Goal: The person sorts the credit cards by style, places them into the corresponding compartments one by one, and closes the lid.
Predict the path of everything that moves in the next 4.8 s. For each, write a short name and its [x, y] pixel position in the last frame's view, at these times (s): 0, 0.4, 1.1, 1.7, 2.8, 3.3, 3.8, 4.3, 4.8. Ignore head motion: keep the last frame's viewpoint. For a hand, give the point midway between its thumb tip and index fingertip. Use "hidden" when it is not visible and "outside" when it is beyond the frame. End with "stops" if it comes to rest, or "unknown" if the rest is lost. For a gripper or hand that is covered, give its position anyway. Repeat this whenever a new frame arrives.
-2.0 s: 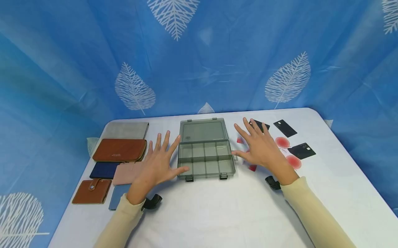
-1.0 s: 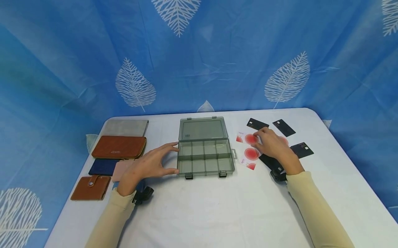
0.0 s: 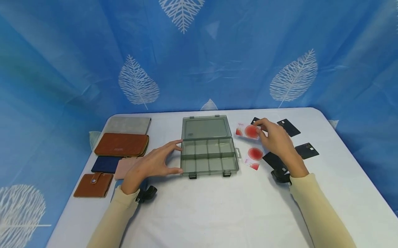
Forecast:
white and red credit card: [248, 131] [234, 130] [210, 141] [201, 147] [194, 150] stops
left hand: [184, 158] [184, 157] [184, 160] [184, 163] stops
right hand: [258, 129] [244, 125] [219, 136] [208, 143] [200, 153] [201, 153] [225, 139] [263, 137] [284, 139]

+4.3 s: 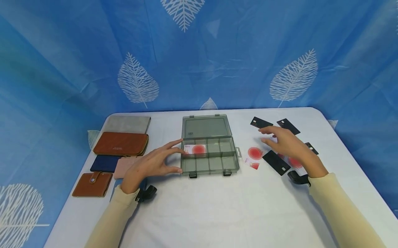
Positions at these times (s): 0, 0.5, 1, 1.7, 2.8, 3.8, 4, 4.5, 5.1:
white and red credit card: [281, 141] [281, 141] [281, 141] [284, 140] [247, 130] [211, 143] [209, 145] [203, 147] [198, 147]
right hand: [263, 136] [284, 139] [291, 141] [292, 140] [256, 127] [219, 139] [215, 141] [211, 144] [205, 146]

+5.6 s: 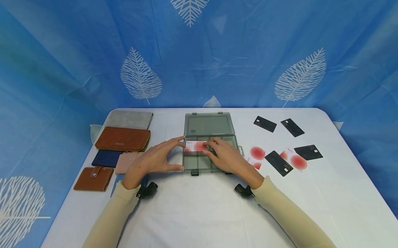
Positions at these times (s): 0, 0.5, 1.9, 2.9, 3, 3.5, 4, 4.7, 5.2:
black credit card: [265, 124] [265, 124] [266, 123] [266, 124] [266, 124] [266, 125] [260, 127] [237, 136] [219, 149]
right hand: [205, 149] [205, 149] [264, 120] [273, 125] [273, 126] [274, 123] [269, 124] [246, 133] [227, 147]

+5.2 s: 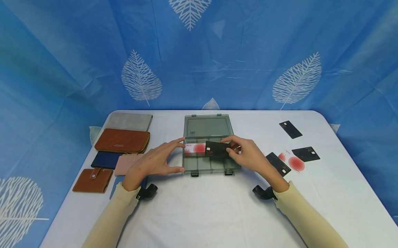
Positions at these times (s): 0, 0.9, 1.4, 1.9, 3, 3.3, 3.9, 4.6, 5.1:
black credit card: [218, 149] [202, 163] [199, 162] stops
right hand: [226, 147] [211, 162] [207, 162] [205, 164] [214, 159] [238, 150] [278, 160] [284, 169] [284, 166]

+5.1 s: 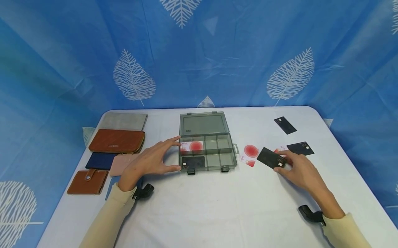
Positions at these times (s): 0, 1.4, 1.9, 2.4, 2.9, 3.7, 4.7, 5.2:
black credit card: [271, 158] [230, 146] [209, 152] [200, 158] [195, 162] stops
right hand: [279, 162] [239, 144] [215, 149] [205, 155] [202, 159] [200, 162] [201, 162] [217, 141]

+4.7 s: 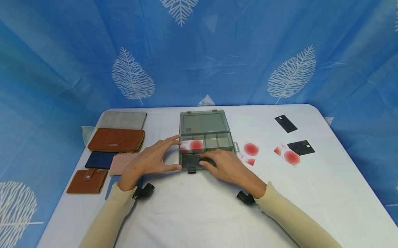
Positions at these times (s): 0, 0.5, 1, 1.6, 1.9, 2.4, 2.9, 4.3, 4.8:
black credit card: [286, 123] [286, 123] [286, 123] [286, 123] [286, 124] [287, 125] [287, 125] [265, 123] [244, 129]
right hand: [201, 161] [217, 141] [248, 122] [275, 117] [286, 119] [294, 124] [296, 127] [273, 121] [251, 127]

